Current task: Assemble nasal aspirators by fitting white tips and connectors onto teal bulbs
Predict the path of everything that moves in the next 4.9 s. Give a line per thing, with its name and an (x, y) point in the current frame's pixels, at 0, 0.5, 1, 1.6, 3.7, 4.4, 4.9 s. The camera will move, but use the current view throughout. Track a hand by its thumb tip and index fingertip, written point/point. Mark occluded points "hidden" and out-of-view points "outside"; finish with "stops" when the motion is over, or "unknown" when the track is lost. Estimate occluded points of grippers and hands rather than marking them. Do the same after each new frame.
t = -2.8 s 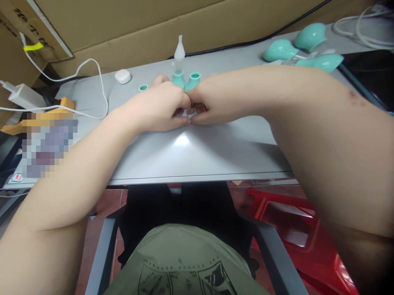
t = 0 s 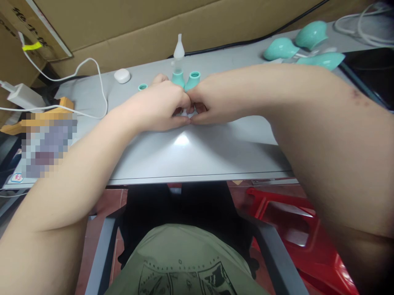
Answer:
right hand: (179, 122)/(204, 118) (182, 119)/(206, 120) (187, 120)/(207, 122) (189, 120)/(207, 120) (190, 120)/(205, 118) (184, 119)/(200, 116) (181, 122)/(204, 118)

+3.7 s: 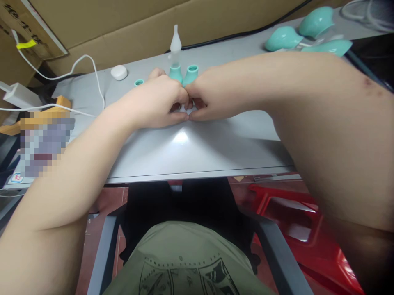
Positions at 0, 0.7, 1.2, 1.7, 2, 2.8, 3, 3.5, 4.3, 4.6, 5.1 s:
white nozzle tip: (187, 110) (186, 109) (187, 110) (187, 109) (186, 108) (185, 102) (183, 96) (181, 82) (181, 76) (180, 68) (180, 66)
right hand: (188, 116)/(204, 113) (182, 115)/(198, 111) (179, 118)/(202, 113) (182, 118)/(205, 113) (183, 117)/(210, 114) (184, 113)/(204, 113) (183, 110)/(203, 109) (180, 105)/(194, 103) (178, 101)/(184, 97) (180, 94)/(188, 92) (184, 84)/(191, 83)

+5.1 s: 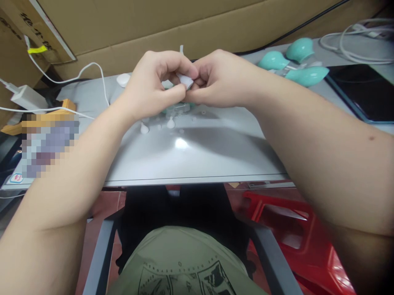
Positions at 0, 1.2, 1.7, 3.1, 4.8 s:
teal bulb: (182, 88) (182, 88) (182, 88) (182, 88) (176, 47)
clear plastic connector: (180, 73) (180, 73) (180, 73) (180, 73) (198, 24)
white nozzle tip: (186, 81) (182, 65) (181, 76) (196, 107) (197, 111)
left hand: (190, 92)/(193, 85) (180, 74)/(192, 62) (178, 86)/(191, 68) (153, 51)/(175, 51) (182, 74)/(197, 25)
right hand: (188, 96)/(195, 97) (184, 72)/(192, 84) (180, 76)/(189, 70) (197, 110)/(192, 107) unknown

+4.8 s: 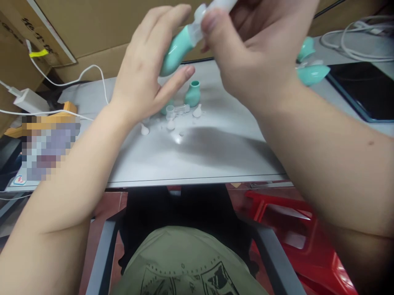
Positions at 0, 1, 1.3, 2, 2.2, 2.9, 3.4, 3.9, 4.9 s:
teal bulb: (177, 51) (186, 71) (183, 68) (199, 100) (194, 109) (185, 116) stops
clear plastic connector: (198, 27) (199, 59) (251, 6) (223, 30) (214, 43) (204, 65) (187, 68) (173, 52) (183, 73)
white nozzle tip: hidden hidden hidden hidden hidden hidden hidden (220, 56) (206, 116)
left hand: (183, 77)/(197, 28) (194, 73)/(189, 75) (196, 71)/(198, 67) (201, 107)/(206, 103) (195, 110)/(199, 106) (194, 107)/(196, 88) (190, 74)/(184, 84) (183, 61)/(179, 64) (183, 87)/(197, 72)

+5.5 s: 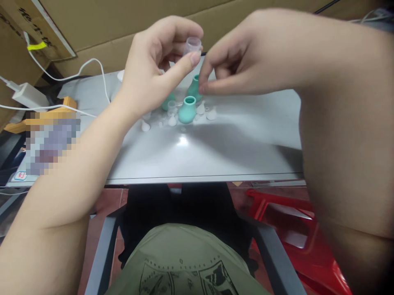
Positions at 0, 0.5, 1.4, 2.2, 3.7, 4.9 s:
clear plastic connector: (192, 51) (188, 47) (187, 53) (187, 55) (190, 55) (204, 102)
left hand: (190, 63)/(203, 45) (201, 48)/(197, 28) (217, 32)/(194, 41) (219, 29)/(198, 49) (215, 29)/(217, 47) (207, 106)/(206, 101)
right hand: (203, 90)/(207, 93) (186, 54)/(201, 47) (193, 51)/(194, 56) (197, 52)/(195, 58) (189, 60)/(198, 62) (211, 118)/(226, 113)

